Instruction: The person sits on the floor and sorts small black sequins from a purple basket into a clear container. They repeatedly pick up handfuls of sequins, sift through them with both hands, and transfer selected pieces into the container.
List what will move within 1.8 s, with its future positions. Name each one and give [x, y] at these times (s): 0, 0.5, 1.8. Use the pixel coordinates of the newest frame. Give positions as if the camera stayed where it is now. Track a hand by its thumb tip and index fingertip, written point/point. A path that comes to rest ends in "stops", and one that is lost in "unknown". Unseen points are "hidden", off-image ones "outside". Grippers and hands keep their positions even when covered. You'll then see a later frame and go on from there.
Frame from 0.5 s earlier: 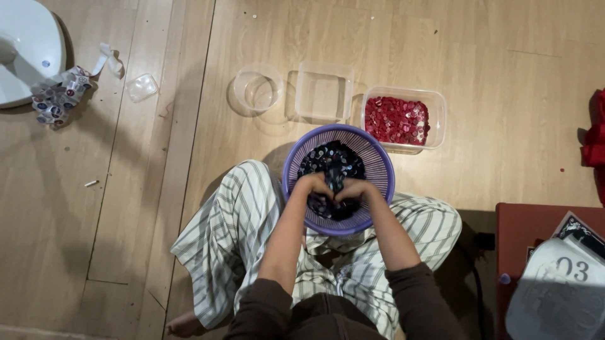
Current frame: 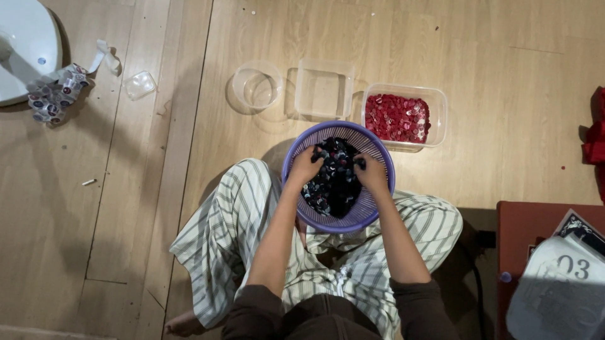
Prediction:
left hand: [323, 159]/[321, 150] [332, 163]/[332, 157] [332, 151]/[333, 149]
right hand: [355, 166]/[355, 158] [345, 167]/[342, 159] [347, 157]/[348, 155]

